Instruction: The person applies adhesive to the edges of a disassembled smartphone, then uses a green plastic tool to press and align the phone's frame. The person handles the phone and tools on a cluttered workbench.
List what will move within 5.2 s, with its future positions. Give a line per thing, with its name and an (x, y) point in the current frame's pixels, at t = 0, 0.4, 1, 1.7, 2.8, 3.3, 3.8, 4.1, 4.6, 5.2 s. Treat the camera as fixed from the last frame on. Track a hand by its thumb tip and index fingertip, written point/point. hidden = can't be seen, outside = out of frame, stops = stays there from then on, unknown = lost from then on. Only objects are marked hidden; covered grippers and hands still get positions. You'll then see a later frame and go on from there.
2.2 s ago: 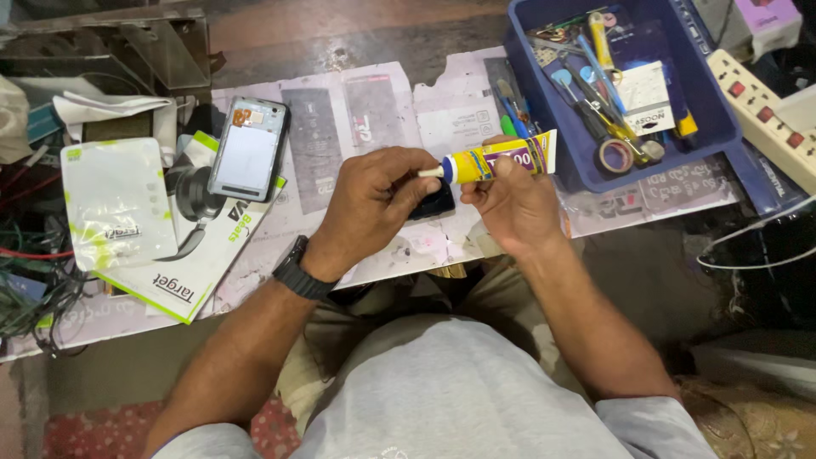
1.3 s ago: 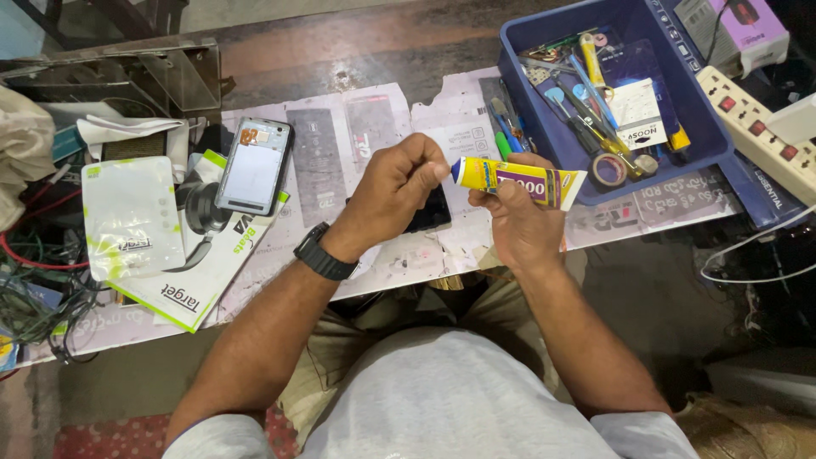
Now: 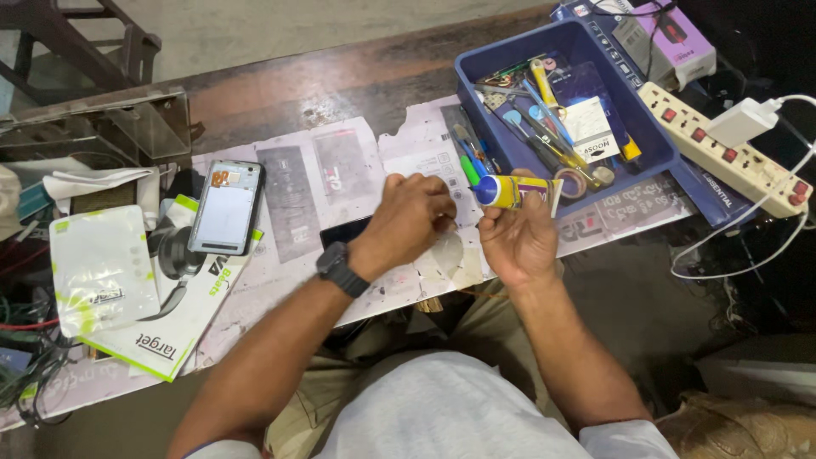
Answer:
yellow T7000 glue tube: (519, 193) (549, 199) (489, 201) (449, 237) (430, 230) stops
black disassembled smartphone: (357, 235) (357, 235) (349, 229) (327, 205) (332, 213) (330, 228) (326, 233) (317, 260) stops
red and black eyeglasses: hidden hidden hidden hidden hidden hidden hidden hidden (354, 272) (346, 236)
left hand: (447, 227)/(453, 218) (385, 269)/(385, 212) (345, 255)/(339, 244) (344, 221)/(342, 207) (335, 231)/(337, 211) (342, 231)/(337, 219) (333, 267)/(336, 252) (293, 340)/(290, 324) (292, 297)/(275, 291) (313, 255)/(292, 252)
right hand: (535, 195)/(518, 174) (570, 204)/(548, 185) (504, 205)/(484, 190) (448, 247)/(439, 229) (387, 234)/(383, 211) (432, 239)/(435, 206) (438, 290)/(444, 259) (453, 310)/(458, 282) (433, 263)/(436, 242) (376, 226)/(379, 210)

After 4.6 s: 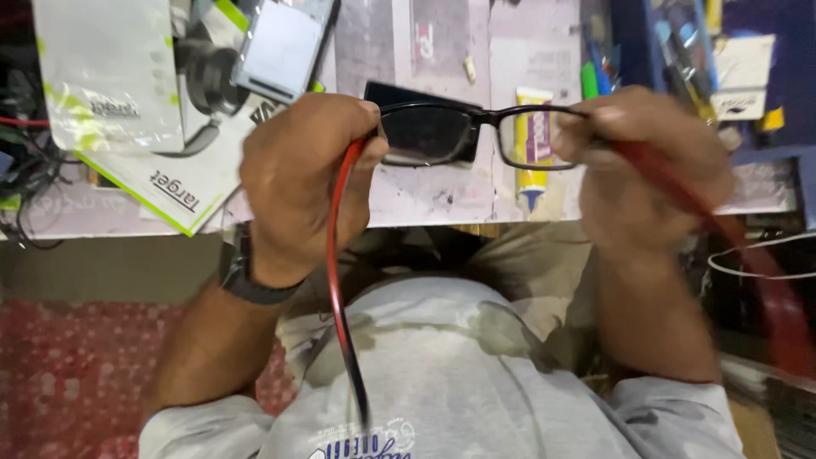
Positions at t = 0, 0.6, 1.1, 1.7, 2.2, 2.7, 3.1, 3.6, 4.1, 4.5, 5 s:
red and black eyeglasses: (485, 128) (455, 79) (447, 87) (455, 104) (458, 139) (446, 134) (457, 129) (448, 118) (451, 125) (450, 127) (447, 135)
left hand: (383, 139)/(368, 121) (411, 90)/(388, 75) (436, 66)/(422, 55) (431, 84)/(433, 79) (402, 103)/(403, 96) (440, 119)/(432, 106) (437, 112)/(431, 124) (431, 87)/(421, 106) (429, 93)/(422, 83) (404, 99)/(408, 91) (385, 89)/(397, 78)
right hand: (599, 147)/(617, 118) (489, 80)/(497, 59) (478, 85)/(483, 71) (487, 106)/(486, 96) (515, 115)/(493, 109) (468, 135)/(467, 112) (487, 133)/(484, 120) (476, 117)/(473, 105) (481, 117)/(470, 110) (500, 140)/(490, 106) (492, 125)/(475, 110)

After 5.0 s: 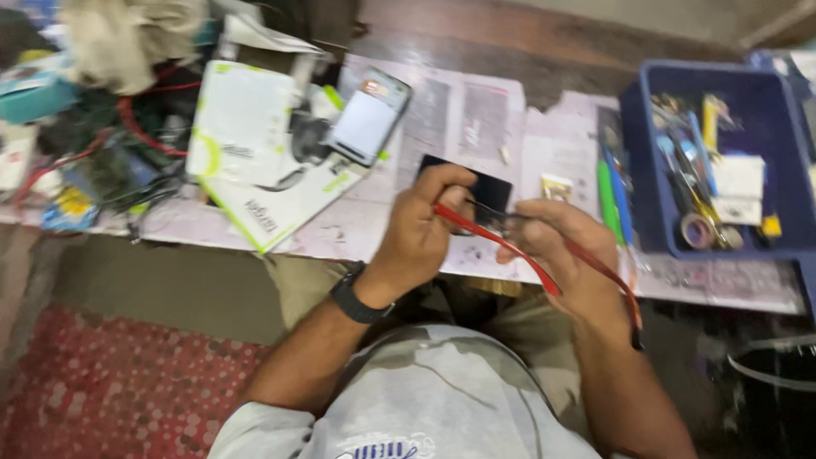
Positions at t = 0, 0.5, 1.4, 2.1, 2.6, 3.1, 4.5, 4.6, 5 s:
black disassembled smartphone: (469, 190) (469, 190) (469, 190) (469, 190) (469, 190) (469, 190) (477, 187) (479, 185) (485, 174)
red and black eyeglasses: (500, 229) (488, 223) (560, 420) hidden hidden hidden hidden hidden hidden
left hand: (460, 191)/(469, 184) (470, 214)/(469, 208) (467, 402)/(465, 377) outside (471, 382)/(493, 351) (448, 234)/(468, 192) (455, 224)/(455, 195) (457, 221)/(456, 195) (463, 197)/(456, 192)
right hand: (535, 227)/(522, 214) (508, 242)/(513, 213) (639, 406)/(627, 390) (660, 456)/(649, 411) (651, 417)/(646, 366) (539, 263)/(572, 243) (542, 231)/(568, 205) stops

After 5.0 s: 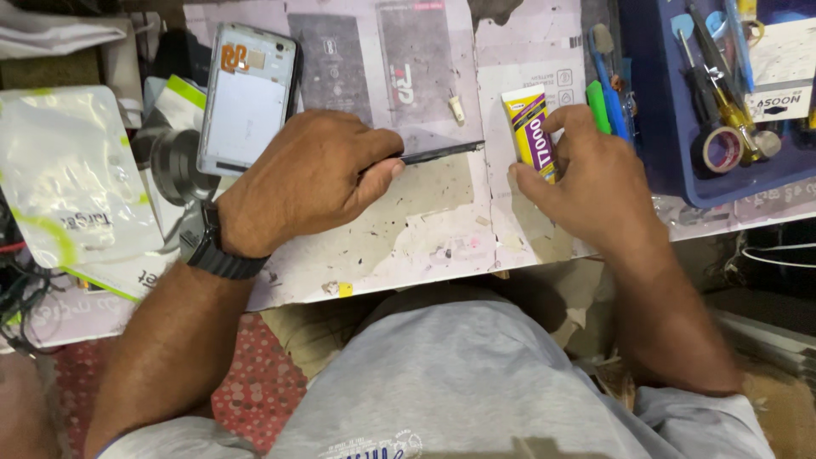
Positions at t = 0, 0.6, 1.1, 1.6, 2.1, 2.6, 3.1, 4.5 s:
black disassembled smartphone: (411, 158) (428, 164) (390, 173) (380, 162) (372, 164) (370, 165) (364, 162) (379, 153)
left hand: (397, 168)/(388, 158) (399, 188)/(401, 171) (407, 186)/(402, 154) (400, 175)/(394, 155) (391, 171)/(379, 164) (397, 177)/(400, 152) (395, 169)/(388, 163) (390, 178)/(386, 145)
right hand: (518, 170)/(553, 125) (478, 183)/(481, 155) (470, 180)/(457, 177) (457, 188)/(449, 184) (453, 191)/(445, 188) (454, 191)/(445, 184) (450, 191)/(441, 186) (481, 163)/(465, 164)

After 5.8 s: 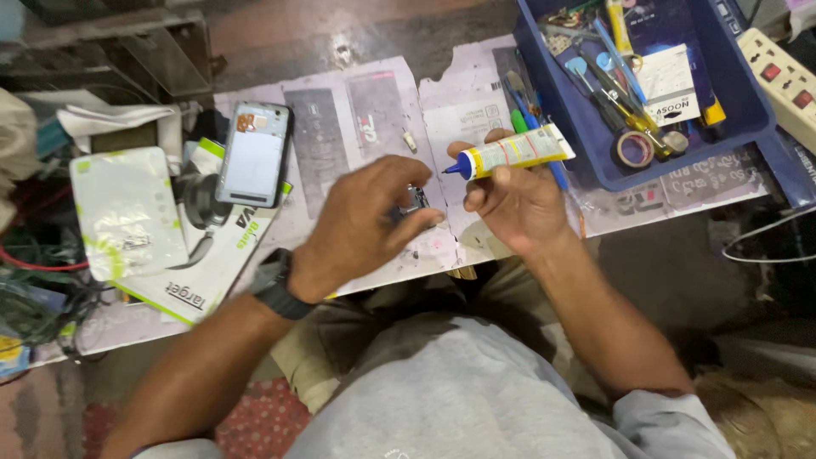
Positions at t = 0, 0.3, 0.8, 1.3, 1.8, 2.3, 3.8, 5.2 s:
yellow T7000 glue tube: (513, 153) (510, 158) (525, 157) (475, 167) stops
black disassembled smartphone: (402, 204) (402, 204) (402, 204) (375, 219) (363, 222) (362, 228) (358, 224) (364, 230)
left hand: (435, 221)/(421, 182) (439, 188)/(426, 163) (403, 193)/(399, 176) (383, 247)/(354, 213) (384, 250)/(353, 203) (370, 239)/(365, 216) (370, 260)/(373, 259) (373, 258)/(372, 250)
right hand: (502, 172)/(490, 136) (495, 180)/(486, 144) (502, 186)/(493, 148) (473, 203)/(502, 165) (412, 226)/(412, 175) (411, 222)/(419, 195) (418, 243)/(438, 236) (429, 242)/(439, 233)

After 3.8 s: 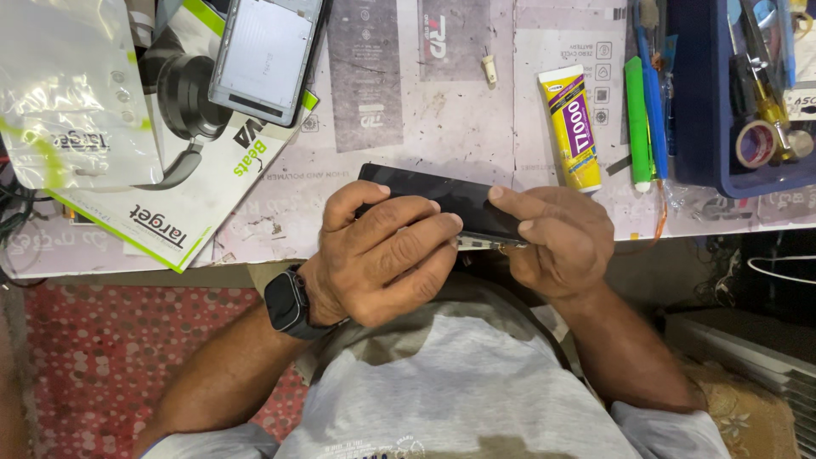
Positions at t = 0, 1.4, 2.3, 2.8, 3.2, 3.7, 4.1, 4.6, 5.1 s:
yellow T7000 glue tube: (571, 130) (571, 130) (571, 130) (608, 107) (659, 90) (652, 102) (608, 126) (613, 122) (614, 190)
black disassembled smartphone: (444, 204) (444, 209) (459, 207) (440, 159) (468, 183) (468, 183) (437, 163) (438, 161) (452, 195)
left hand: (437, 245)/(446, 248) (445, 247)/(449, 238) (442, 212)/(449, 195) (436, 150)/(437, 124) (577, 149)/(568, 102) (507, 179)/(520, 93) (419, 197)/(417, 129) (409, 186)/(405, 133) (434, 205)/(432, 185)
right hand: (498, 225)/(535, 227) (506, 222)/(538, 224) (511, 211)/(552, 195) (588, 145)/(633, 71) (673, 80)/(642, 81) (680, 93)/(639, 91) (611, 130)/(583, 126) (618, 121)/(587, 122) (605, 194)/(575, 184)

